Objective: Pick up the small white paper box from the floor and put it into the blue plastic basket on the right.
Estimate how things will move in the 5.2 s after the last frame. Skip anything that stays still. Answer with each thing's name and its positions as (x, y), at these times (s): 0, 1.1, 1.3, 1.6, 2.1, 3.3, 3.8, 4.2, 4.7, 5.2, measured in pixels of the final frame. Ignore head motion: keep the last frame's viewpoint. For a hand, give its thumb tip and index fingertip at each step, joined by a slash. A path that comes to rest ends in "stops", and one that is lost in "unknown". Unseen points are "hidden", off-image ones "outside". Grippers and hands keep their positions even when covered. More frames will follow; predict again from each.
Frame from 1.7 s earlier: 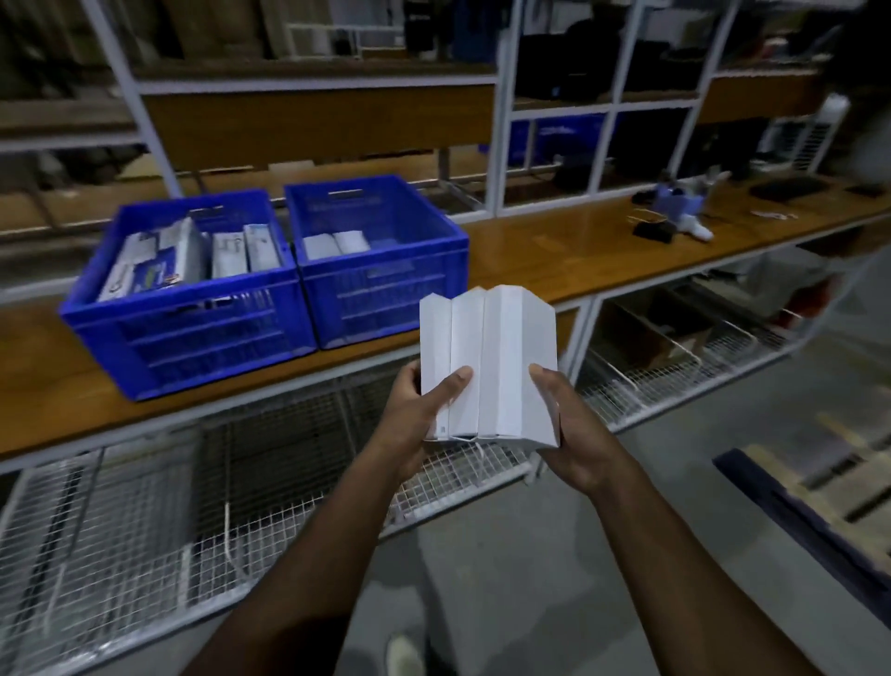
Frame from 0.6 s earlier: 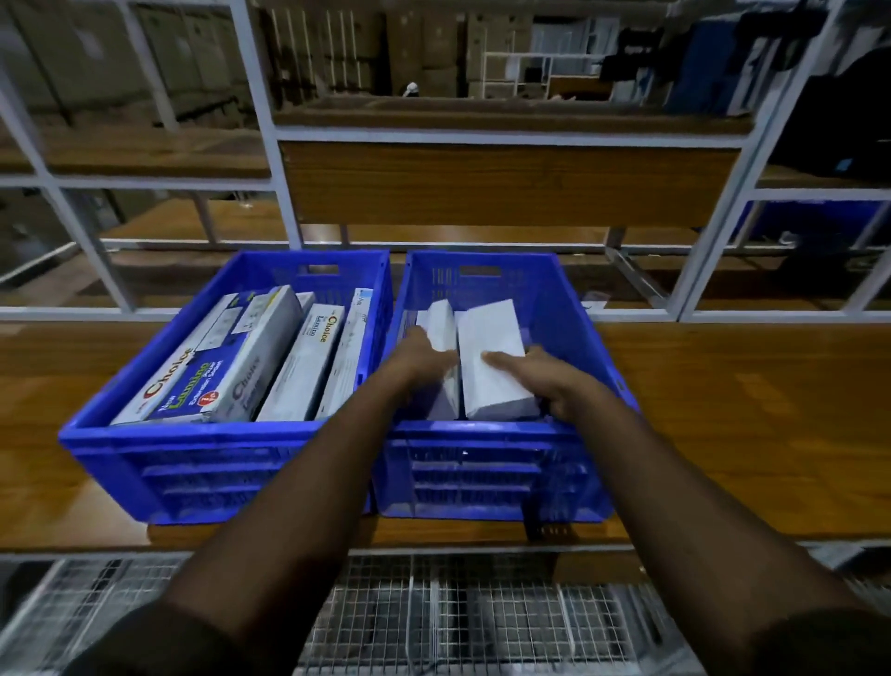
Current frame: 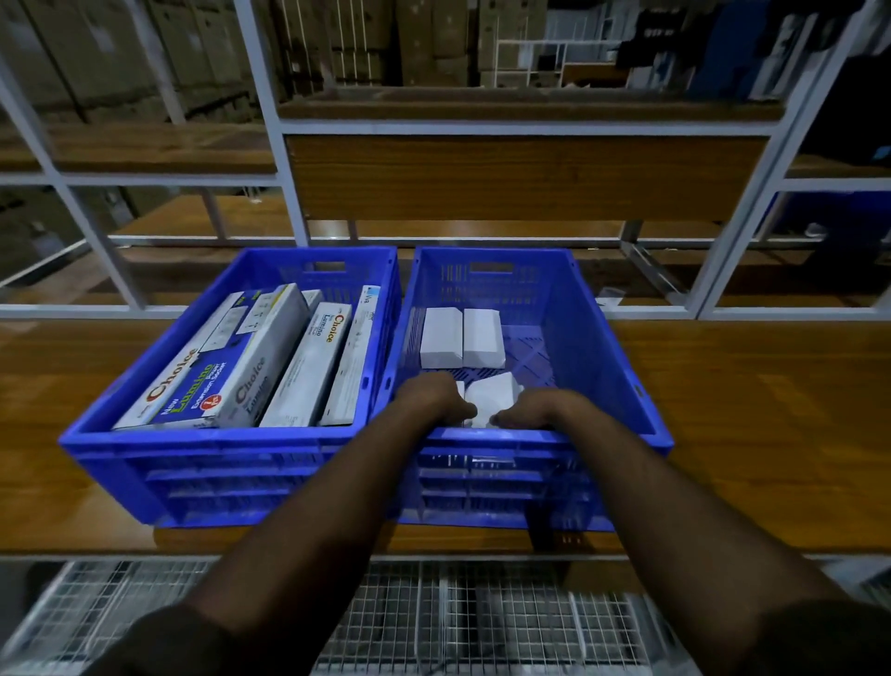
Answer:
bundle of small white paper boxes: (484, 399) (396, 484) (396, 484) hidden hidden hidden hidden hidden hidden hidden
left hand: (472, 406)/(447, 401) (180, 501)/(172, 546) outside outside unknown
right hand: (494, 412)/(517, 411) (219, 527)/(230, 537) outside outside unknown

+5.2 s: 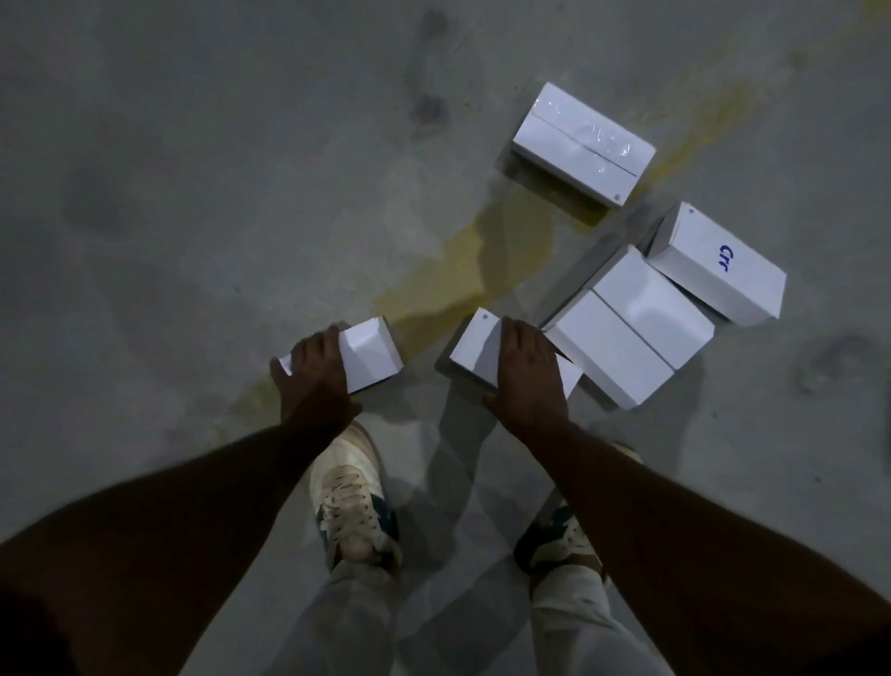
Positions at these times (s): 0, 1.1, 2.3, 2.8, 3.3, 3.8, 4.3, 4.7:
small white paper box: (344, 358) (502, 346) (470, 340) (460, 343) (439, 347) (510, 303) hidden hidden
small white paper box with blue mark: (512, 358) (538, 377) (515, 367) (502, 369) (484, 370) (541, 339) hidden hidden
small white paper box: (608, 350) (608, 350) (557, 328) (543, 335) (536, 333) (666, 331) hidden hidden
left hand: (361, 407)/(331, 333) (584, 346)/(527, 333) (540, 338)/(477, 341) (521, 347)/(470, 334) (503, 347)/(467, 340) (680, 290)/(556, 293) unknown
right hand: (484, 391)/(509, 320) (567, 354)/(569, 336) (576, 353)/(593, 368) (539, 356)/(553, 364) (531, 347)/(556, 330) (727, 348)/(675, 313) unknown

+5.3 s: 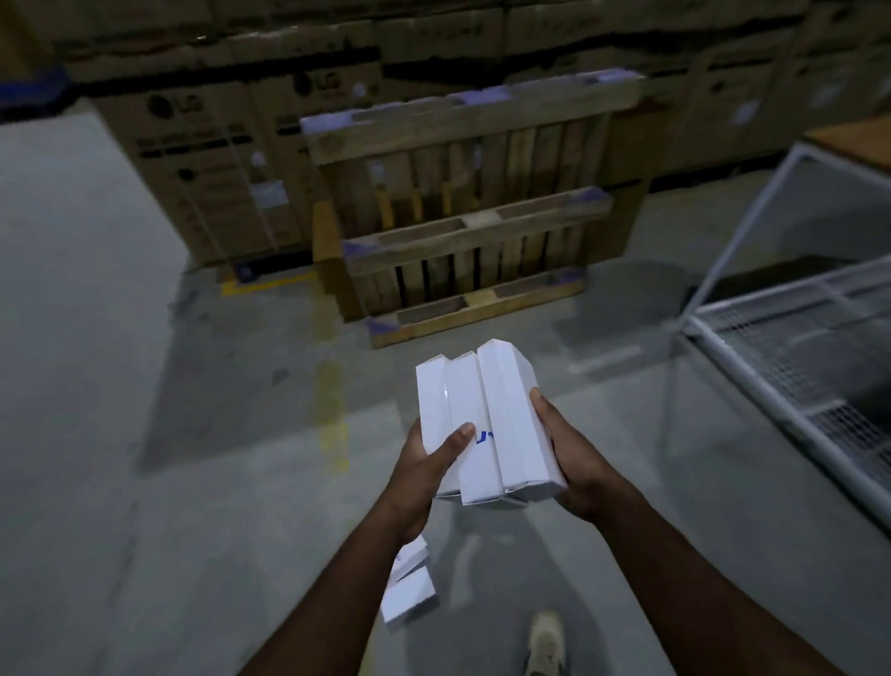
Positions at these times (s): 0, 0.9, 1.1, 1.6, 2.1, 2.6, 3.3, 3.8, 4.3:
small white paper box: (436, 418) outside outside outside outside outside outside outside hidden
small white paper box with blue mark: (473, 426) outside outside outside outside outside outside outside outside
small white paper box: (521, 420) outside outside outside outside outside outside outside outside
left hand: (472, 426)/(458, 410) outside outside outside outside outside outside outside outside
right hand: (531, 393)/(504, 397) outside outside outside outside outside unknown

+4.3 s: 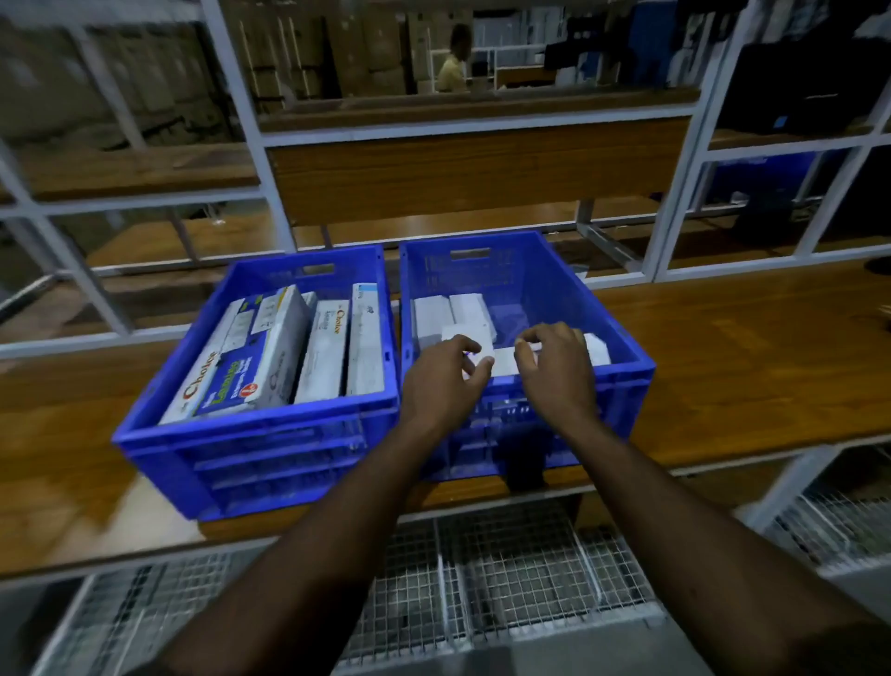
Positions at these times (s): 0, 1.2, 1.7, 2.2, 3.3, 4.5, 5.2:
left hand: (488, 356)/(474, 347) outside unknown
right hand: (520, 341)/(519, 341) outside unknown

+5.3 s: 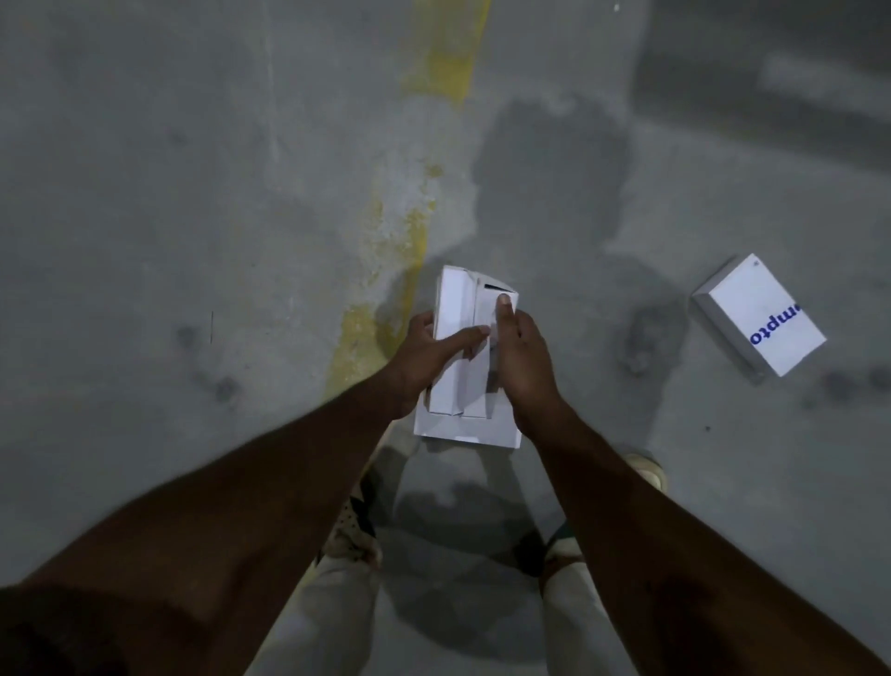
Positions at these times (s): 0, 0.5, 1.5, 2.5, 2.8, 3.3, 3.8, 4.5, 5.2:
small white taped paper box: (452, 340) (431, 380) (479, 352) (764, 387) outside hidden hidden hidden hidden
small white paper box with blue letters: (490, 344) (473, 374) (520, 355) (773, 407) outside hidden hidden hidden hidden
small white paper box: (468, 420) (468, 420) (594, 377) (839, 442) outside hidden hidden hidden hidden
left hand: (492, 327)/(464, 323) (458, 365)/(462, 366) (528, 344)/(517, 340) (848, 378)/(761, 378) outside unknown
right hand: (496, 301)/(488, 314) (497, 340)/(482, 348) (594, 382)/(584, 363) outside/(787, 402) outside unknown

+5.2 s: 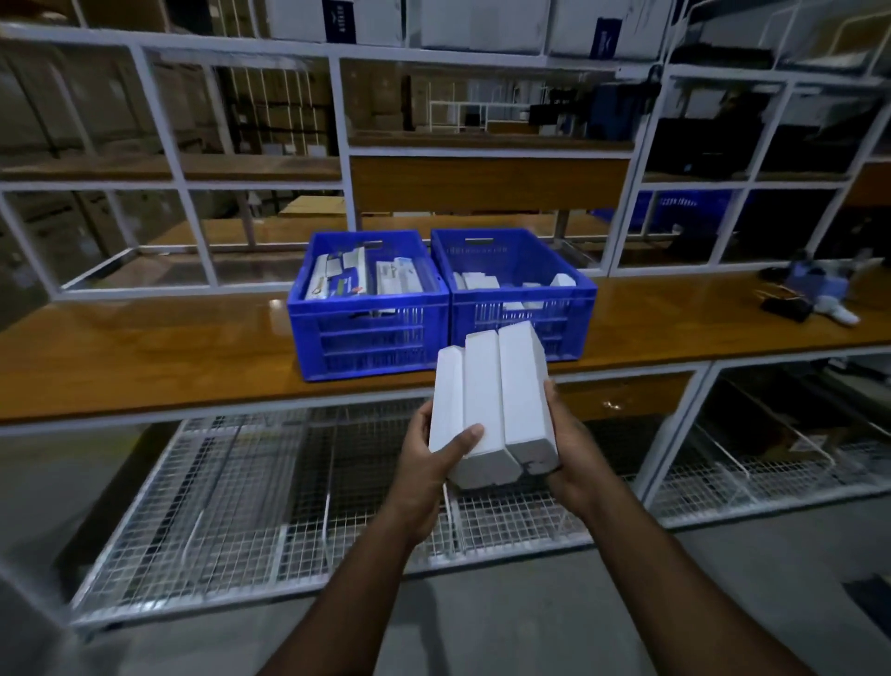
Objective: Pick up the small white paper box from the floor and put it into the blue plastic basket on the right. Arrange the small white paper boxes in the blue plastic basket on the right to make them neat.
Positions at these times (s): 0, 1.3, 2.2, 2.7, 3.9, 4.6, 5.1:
small white taped paper box: (448, 407) (492, 264) hidden hidden hidden hidden hidden
small white paper box with blue letters: (484, 404) (506, 266) (500, 271) (500, 271) hidden hidden hidden
small white paper box: (528, 396) (528, 257) (518, 264) (518, 264) hidden hidden hidden
left hand: (483, 435)/(452, 403) (500, 245)/(488, 270) (435, 251)/(433, 265) (356, 301)/(356, 318) outside unknown
right hand: (542, 380)/(518, 384) (526, 259)/(532, 269) (450, 246)/(449, 244) (369, 298)/(368, 297) outside unknown

